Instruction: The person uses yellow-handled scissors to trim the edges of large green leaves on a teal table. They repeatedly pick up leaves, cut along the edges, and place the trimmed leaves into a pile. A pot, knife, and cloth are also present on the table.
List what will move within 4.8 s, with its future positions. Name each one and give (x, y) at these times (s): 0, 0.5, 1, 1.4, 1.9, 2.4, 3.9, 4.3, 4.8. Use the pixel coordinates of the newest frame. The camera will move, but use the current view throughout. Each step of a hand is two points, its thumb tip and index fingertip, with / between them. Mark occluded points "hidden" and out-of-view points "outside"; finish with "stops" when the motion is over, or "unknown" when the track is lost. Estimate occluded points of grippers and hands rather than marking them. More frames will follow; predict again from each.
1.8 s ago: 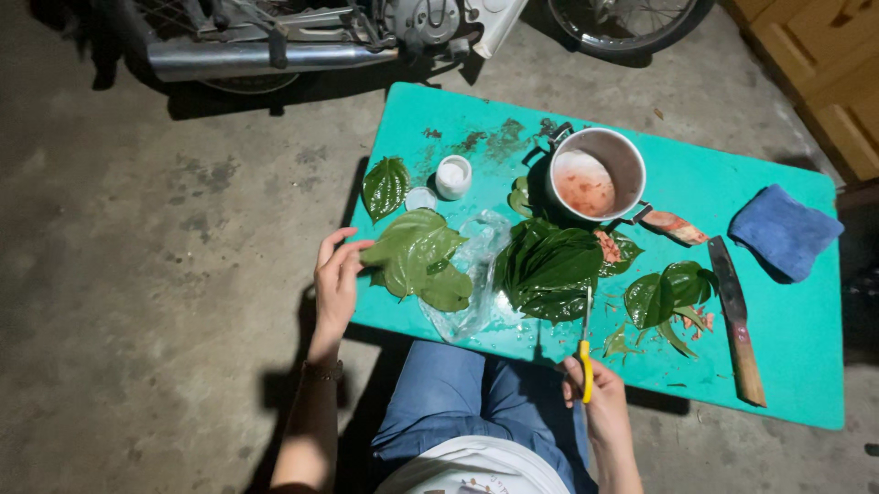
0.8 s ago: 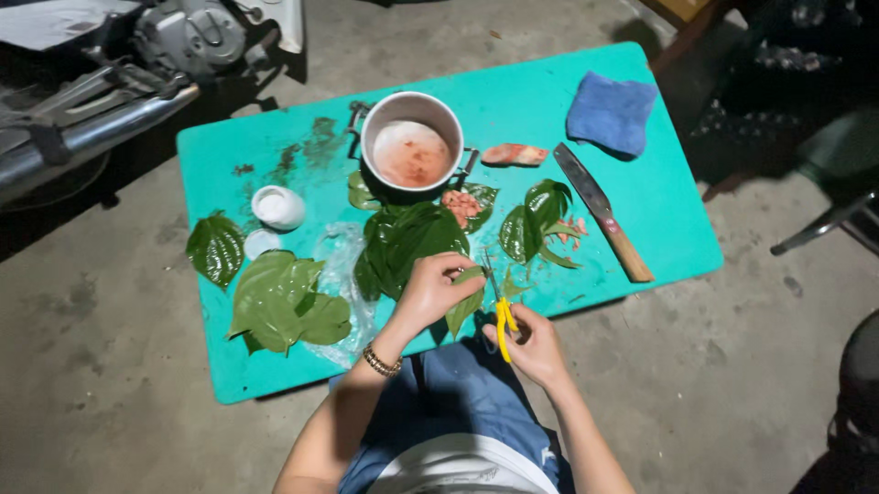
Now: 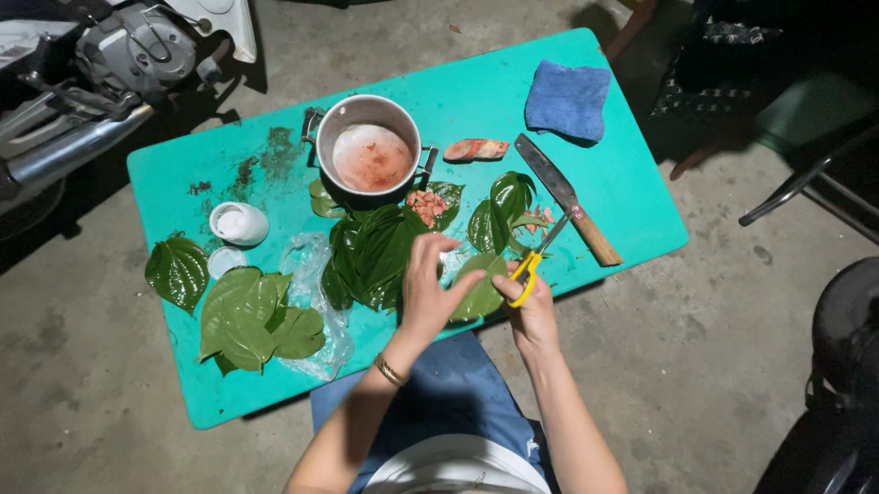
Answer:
yellow-handled scissors: (533, 258) (525, 254) (514, 270) (474, 322) (477, 320) (477, 324) (474, 320) (476, 320) (483, 327)
green betel leaf: (477, 285) (464, 294) (452, 279) (444, 278) (443, 274) (442, 278) (439, 269) stops
left hand: (478, 273)/(455, 247) (468, 291)/(466, 269) (452, 286)/(456, 263) (447, 283)/(447, 256) (445, 280)/(445, 253) (443, 286)/(447, 251) (448, 279)/(442, 246) (448, 278)/(441, 242) (451, 277)/(446, 240)
right hand: (499, 283)/(502, 268) (489, 282)/(496, 262) (495, 294)/(485, 289) (468, 348)/(459, 344) (477, 339)/(466, 350) (483, 340)/(470, 358) (466, 340)/(462, 343) (474, 337)/(467, 346) (490, 344)/(472, 357)

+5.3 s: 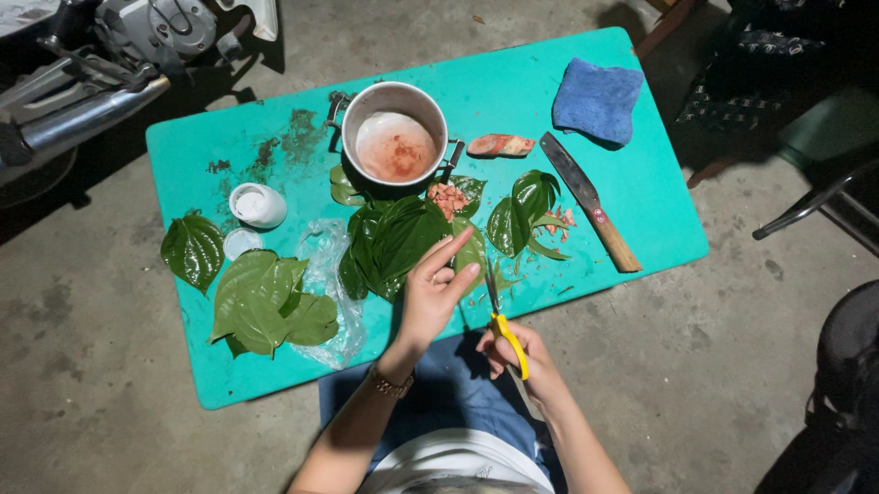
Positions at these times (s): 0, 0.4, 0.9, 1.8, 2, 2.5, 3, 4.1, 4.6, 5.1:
green betel leaf: (467, 255) (469, 260) (467, 260) (471, 265) (456, 258) (399, 234) (385, 234) (402, 223) (384, 228) (376, 234)
green betel leaf: (253, 299) (253, 299) (253, 299) (253, 299) (253, 299) (253, 299) (253, 299) (253, 299) (253, 299) (271, 288)
left hand: (477, 270)/(469, 230) (479, 277)/(474, 238) (475, 277)/(473, 236) (473, 288)/(479, 240) (458, 282)/(456, 229) (396, 244)/(386, 209) (402, 259)/(380, 215) (403, 219)/(381, 196) (380, 217)/(344, 188) (242, 274)/(244, 260)

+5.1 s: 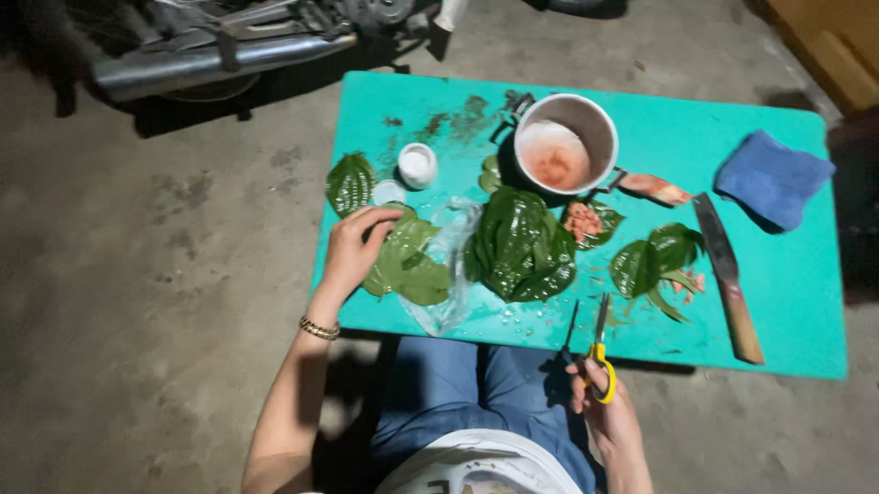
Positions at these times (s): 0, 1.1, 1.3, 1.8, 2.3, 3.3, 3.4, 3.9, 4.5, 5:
yellow-handled scissors: (597, 350) (576, 344) (593, 342) (639, 344) (674, 313) (594, 340) (594, 341) (596, 342) (598, 349) (595, 350)
green betel leaf: (397, 247) (525, 280) (564, 292) (583, 306) (596, 322) (583, 293) (584, 292) (582, 294) (578, 304) (572, 300)
left hand: (390, 226)/(396, 214) (538, 286)/(539, 269) (585, 301)/(592, 283) (606, 302)/(612, 295) (601, 333)/(613, 296) (591, 303)/(602, 267) (593, 304)/(604, 268) (588, 303)/(600, 268) (587, 312)/(607, 277) (576, 310)/(600, 267)
right hand: (590, 362)/(572, 369) (557, 365)/(562, 350) (573, 363)/(585, 359) (621, 354)/(607, 347) (628, 321)/(633, 309) (583, 355)/(565, 354) (586, 355)/(564, 357) (597, 355)/(568, 369) (607, 363)/(572, 379) (599, 366)/(575, 385)

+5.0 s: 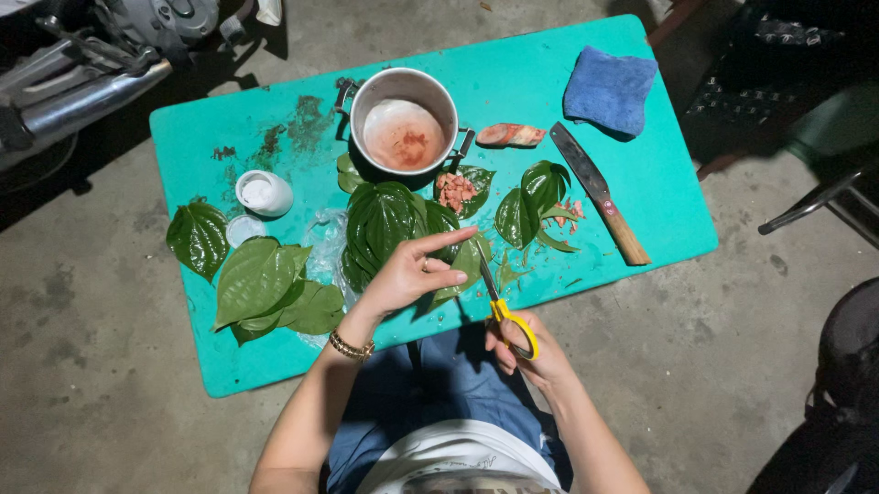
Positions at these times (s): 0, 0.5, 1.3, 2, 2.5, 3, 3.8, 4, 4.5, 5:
green betel leaf: (464, 266) (464, 262) (465, 245) (478, 247) (484, 255) (481, 254) (476, 258) (476, 259) (430, 247) (396, 222)
left hand: (462, 279)/(471, 228) (457, 276)/(472, 242) (466, 254)/(462, 221) (482, 261)/(476, 225) (487, 267)/(484, 230) (480, 269)/(481, 228) (473, 272)/(483, 232) (473, 272)/(484, 232) (417, 241)/(420, 203) (395, 239)/(382, 207)
right hand: (505, 321)/(493, 345) (505, 319)/(499, 336) (486, 324)/(475, 331) (515, 325)/(487, 335) (511, 325)/(488, 344) (510, 322)/(490, 347) (509, 323)/(492, 348) (505, 324)/(490, 347) (499, 330)/(480, 350) (488, 331)/(476, 349)

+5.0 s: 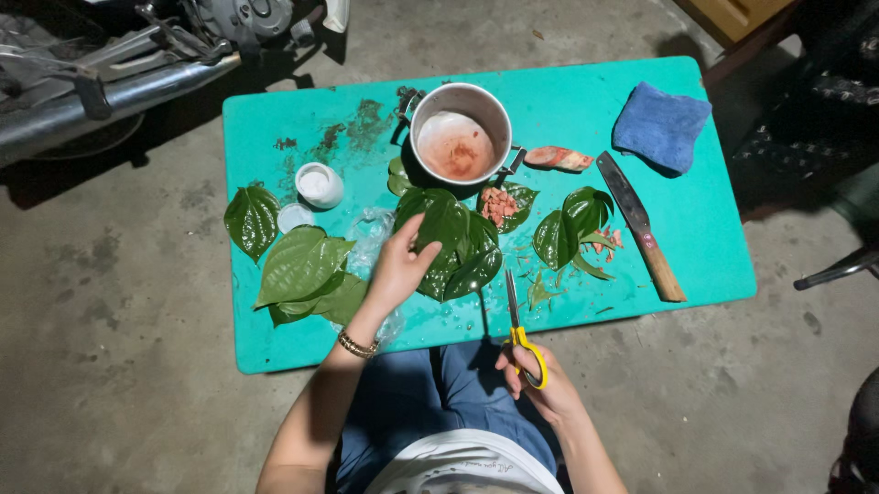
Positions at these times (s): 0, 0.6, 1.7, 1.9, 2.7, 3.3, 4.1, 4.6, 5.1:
yellow-handled scissors: (518, 333) (520, 329) (502, 319) (506, 319) (510, 321) (515, 323) (504, 316) (573, 261) (604, 259)
green betel leaf: (438, 231) (435, 223) (423, 217) stops
green betel leaf: (299, 266) (299, 266) (306, 257) (246, 233) (206, 206) (266, 145) (260, 156) stops
dark green betel leaf: hidden hidden hidden (298, 266) (298, 266) (298, 266) (332, 245) (501, 260) (547, 271)
left hand: (437, 246)/(428, 215) (427, 234)/(418, 204) (302, 264)/(287, 247) (242, 245)/(236, 228) (147, 194)/(200, 183) (258, 125)/(235, 111) (325, 232)/(315, 228) (501, 266)/(502, 235) (540, 281)/(550, 253)
right hand: (517, 349)/(503, 366) (518, 342)/(505, 359) (501, 332)/(489, 349) (505, 331)/(493, 348) (509, 335)/(497, 352) (513, 335)/(500, 349) (498, 329)/(485, 337) (534, 277)/(538, 264) (568, 270)/(564, 260)

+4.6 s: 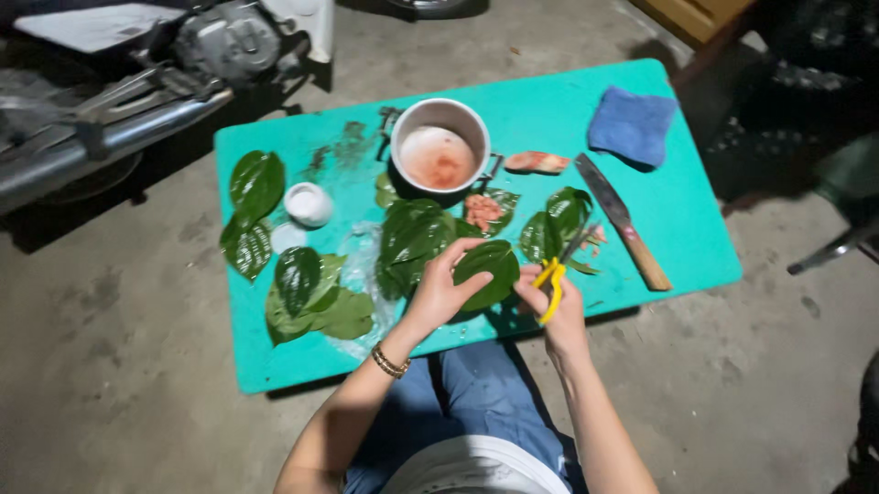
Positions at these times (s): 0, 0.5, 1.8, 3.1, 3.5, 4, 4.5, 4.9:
yellow-handled scissors: (556, 268) (586, 264) (569, 263) (530, 323) (531, 322) (531, 326) (530, 330) (521, 340)
dark green betel leaf: (488, 272) (532, 280) (508, 280) (505, 278) (505, 284) (500, 288) (495, 288) (498, 268)
left hand: (487, 277)/(485, 248) (525, 289)/(533, 262) (509, 277)/(518, 256) (508, 277)/(511, 243) (510, 286)/(518, 250) (505, 288)/(517, 249) (502, 286)/(513, 248) (499, 270)/(498, 230)
right hand: (520, 286)/(524, 273) (552, 277)/(549, 268) (549, 277)/(534, 277) (529, 336)/(514, 353) (534, 335)/(516, 355) (536, 340)/(521, 361) (537, 342)/(516, 363) (517, 357)/(504, 366)

